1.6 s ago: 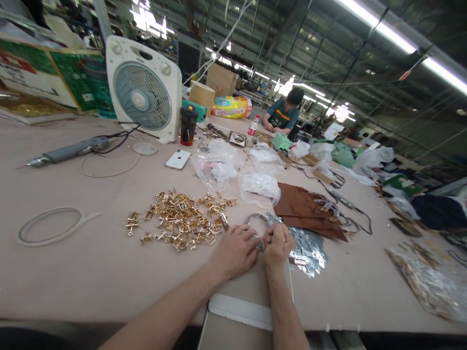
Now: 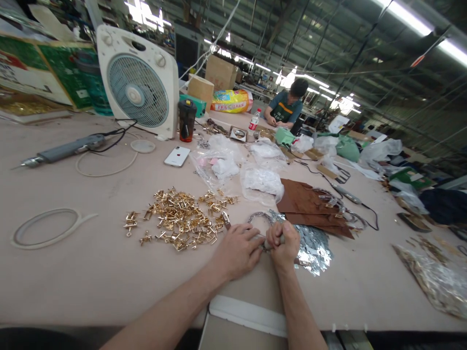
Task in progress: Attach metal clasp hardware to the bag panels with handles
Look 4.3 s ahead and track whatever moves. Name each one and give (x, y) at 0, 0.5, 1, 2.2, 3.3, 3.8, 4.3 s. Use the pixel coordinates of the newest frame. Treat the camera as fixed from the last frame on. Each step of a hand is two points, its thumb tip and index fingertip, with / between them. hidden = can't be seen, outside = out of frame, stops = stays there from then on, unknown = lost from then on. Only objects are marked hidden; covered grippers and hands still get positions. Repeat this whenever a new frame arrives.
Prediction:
gray cylindrical pressing tool: (275, 242) (288, 251) (272, 245) (273, 238) (267, 242) (278, 255) (265, 242)
left hand: (263, 250)/(267, 244) (263, 251)/(269, 244) (262, 251)/(268, 245) (261, 253)/(265, 240) (261, 253)/(265, 245) (267, 265)/(265, 240) (265, 263)/(265, 244)
right hand: (285, 225)/(279, 238) (301, 237)/(291, 249) (287, 229)/(279, 241) (286, 217)/(280, 229) (271, 224)/(267, 238) (293, 241)/(285, 254) (276, 222)/(269, 237)

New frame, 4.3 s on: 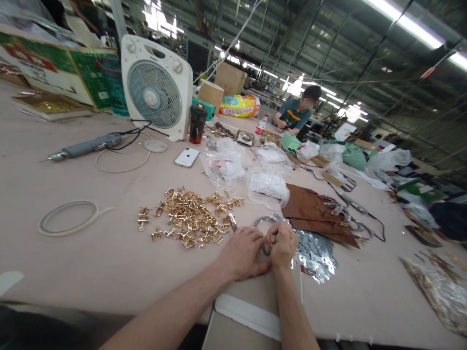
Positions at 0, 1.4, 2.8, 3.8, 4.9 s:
gray cylindrical pressing tool: (271, 245) (286, 251) (261, 235) (269, 242) (275, 235)
left hand: (271, 266)/(271, 248) (242, 238)/(247, 223) (242, 243)/(251, 232) (256, 262)/(254, 241) (256, 264)/(252, 240)
right hand: (283, 226)/(276, 240) (307, 234)/(298, 243) (275, 213)/(269, 224) (283, 229)/(276, 240) (295, 225)/(284, 237)

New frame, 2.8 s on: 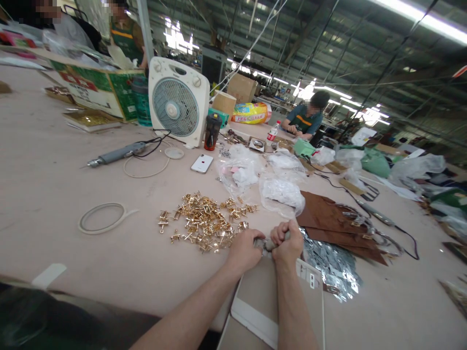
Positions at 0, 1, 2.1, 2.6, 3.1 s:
beige bag panel with handle: (269, 306) (270, 311) (273, 312) (269, 314) (296, 301)
gray cylindrical pressing tool: (277, 242) (286, 250) (293, 243) (263, 250) (324, 255)
left hand: (257, 250)/(266, 239) (272, 270)/(269, 248) (272, 272)/(267, 247) (268, 268)/(268, 249) (265, 256)/(265, 236)
right hand: (291, 220)/(286, 231) (301, 237)/(294, 248) (315, 233)/(302, 245) (288, 229)/(281, 245) (353, 241)/(335, 249)

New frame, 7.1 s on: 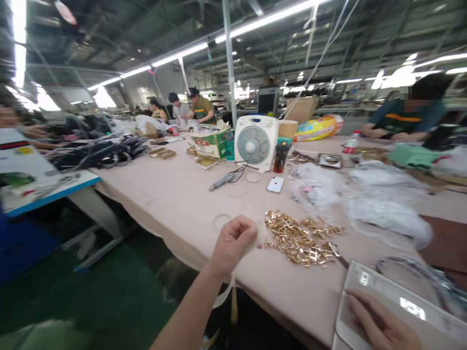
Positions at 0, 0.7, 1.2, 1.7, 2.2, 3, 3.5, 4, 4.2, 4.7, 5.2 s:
long white tape strip: (229, 286) (343, 301) (335, 301) (327, 297) (322, 288) (328, 290) (330, 286) (334, 286) (324, 292) stops
left hand: (258, 233)/(258, 240) (344, 303)/(342, 309) (337, 300)/(342, 300) (329, 294)/(335, 303) (332, 283)/(330, 292) (332, 286)/(333, 286) (330, 282)/(330, 278) (338, 287)/(341, 280) (329, 290)/(333, 262) (321, 291)/(333, 266) (325, 288)/(330, 293)
right hand: (351, 305)/(346, 294) (355, 307)/(346, 290) (346, 305)/(336, 302) (338, 296)/(334, 301) outside outside outside outside/(466, 324) (456, 315)/(460, 308) (329, 289)/(321, 281) (332, 291)/(325, 290)

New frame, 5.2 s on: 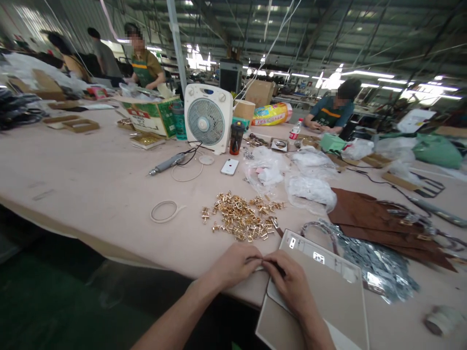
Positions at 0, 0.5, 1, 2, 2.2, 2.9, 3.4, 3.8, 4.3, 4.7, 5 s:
long white tape strip: (260, 266) (261, 268) (259, 267) (256, 262) (259, 263) (258, 263) (258, 261) (257, 261) (248, 270) (248, 265) (250, 265)
left hand: (262, 263)/(266, 265) (260, 264)/(265, 267) (258, 263)/(258, 271) (262, 253)/(256, 265) (264, 255)/(258, 266) (263, 254)/(258, 266) (262, 253)/(258, 264) (262, 255)/(260, 263) (255, 263)/(260, 248) (247, 265)/(254, 232) (247, 266)/(258, 242)
right hand: (266, 264)/(262, 264) (268, 264)/(264, 266) (265, 265)/(260, 254) (329, 254)/(323, 253) (335, 251)/(331, 255) (323, 250)/(319, 255) (321, 250)/(318, 243) (325, 247)/(319, 243) (323, 248)/(327, 241) (255, 262)/(249, 253) (254, 262)/(250, 264)

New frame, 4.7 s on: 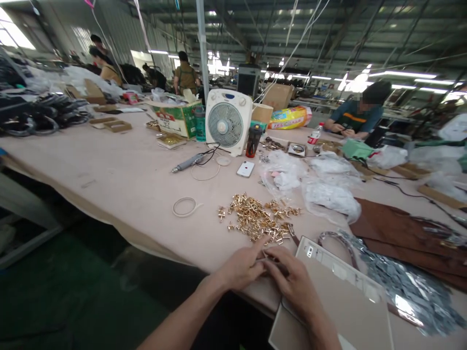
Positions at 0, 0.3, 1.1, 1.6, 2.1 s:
long white tape strip: (263, 266) (265, 267) (260, 255) (264, 261) (263, 261)
left hand: (262, 267)/(270, 235) (262, 268)/(274, 246) (263, 251)/(260, 256) (267, 254)/(263, 262) (266, 254)/(262, 262)
right hand: (271, 264)/(265, 255) (270, 264)/(265, 266) (281, 268)/(277, 269) (321, 245)/(316, 250) (314, 245)/(310, 252)

